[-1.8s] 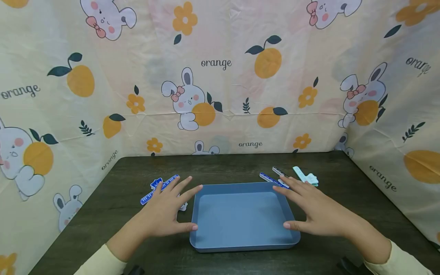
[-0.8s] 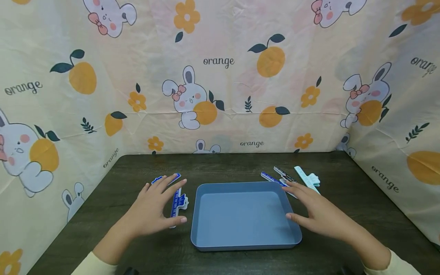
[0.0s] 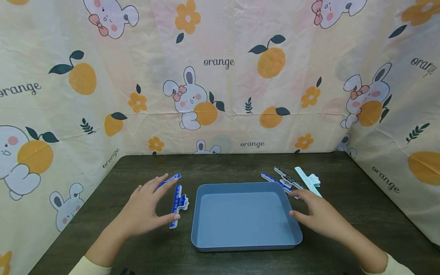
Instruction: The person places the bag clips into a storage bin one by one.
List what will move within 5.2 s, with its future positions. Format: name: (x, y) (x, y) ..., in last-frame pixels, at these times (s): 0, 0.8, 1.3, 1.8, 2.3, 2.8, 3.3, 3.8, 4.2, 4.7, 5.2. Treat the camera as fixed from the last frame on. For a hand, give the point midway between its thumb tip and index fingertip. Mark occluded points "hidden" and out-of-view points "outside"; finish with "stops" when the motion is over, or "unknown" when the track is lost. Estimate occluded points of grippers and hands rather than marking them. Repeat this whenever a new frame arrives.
blue piano-key bag clip: (162, 186) (162, 186) (162, 186) (162, 186) (162, 186) (163, 188) (163, 185) (175, 180) (187, 181) (200, 185) (211, 189)
left hand: (178, 197) (170, 190) (164, 186) (162, 185) (163, 185) (162, 187) (163, 184) (174, 180) (187, 182) (199, 185) (211, 190)

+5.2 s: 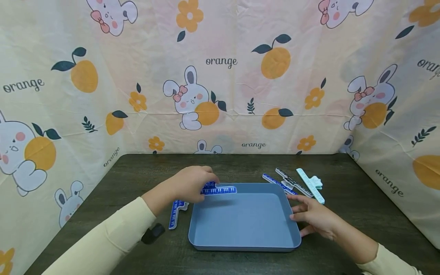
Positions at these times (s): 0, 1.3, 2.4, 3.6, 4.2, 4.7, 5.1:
blue piano-key bag clip: (211, 190) (234, 213) (245, 215) stops
left hand: (212, 191) (236, 212) (246, 215) (252, 212) (245, 213) (238, 212) (227, 205)

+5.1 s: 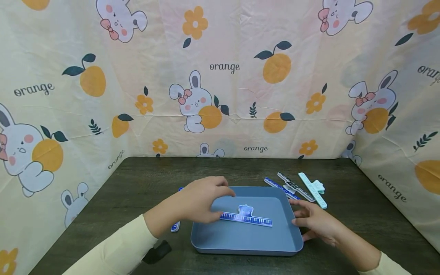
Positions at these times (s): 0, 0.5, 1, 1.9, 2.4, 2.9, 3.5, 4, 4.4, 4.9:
blue piano-key bag clip: (177, 214) (177, 214) (177, 214) (177, 214) (178, 204) (177, 199) (179, 193) (185, 184) (192, 181) (200, 176)
left hand: (229, 206) (213, 199) (198, 194) (185, 201) (185, 206) (180, 204) (183, 198) (187, 192) (193, 191) (205, 189)

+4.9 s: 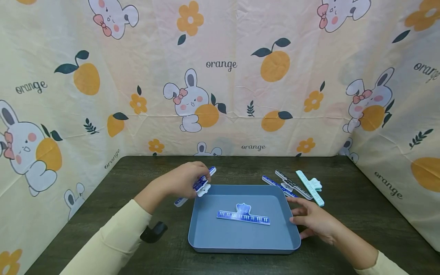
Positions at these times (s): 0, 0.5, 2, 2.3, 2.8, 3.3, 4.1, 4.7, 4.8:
blue piano-key bag clip: (197, 186) (208, 188) (239, 201) (242, 208) (248, 220) (251, 232) stops
left hand: (202, 189) (213, 192) (242, 207) (247, 212) (252, 227) (253, 235) (259, 228) (253, 219) (251, 218)

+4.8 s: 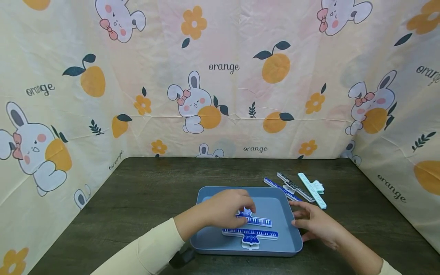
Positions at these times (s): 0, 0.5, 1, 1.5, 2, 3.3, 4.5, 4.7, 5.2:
left hand: (250, 218) (232, 204) (205, 195) (198, 197) (195, 196) (198, 203) stops
right hand: (291, 213) (291, 214) (291, 214) (299, 206) (310, 207) (320, 186) (314, 189) stops

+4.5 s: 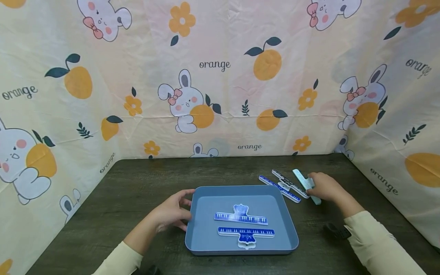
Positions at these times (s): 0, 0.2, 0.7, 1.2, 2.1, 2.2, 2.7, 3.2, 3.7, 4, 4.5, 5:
mint green bag clip: (307, 186) (308, 186) (309, 186) (312, 186) (310, 189) (309, 189) (305, 191) (300, 192) (293, 194) (289, 195) (283, 195) (271, 197)
right hand: (309, 186) (309, 185) (311, 186) (314, 186) (311, 188) (311, 189) (307, 190) (301, 190) (294, 194) (291, 196) (285, 196) (273, 197)

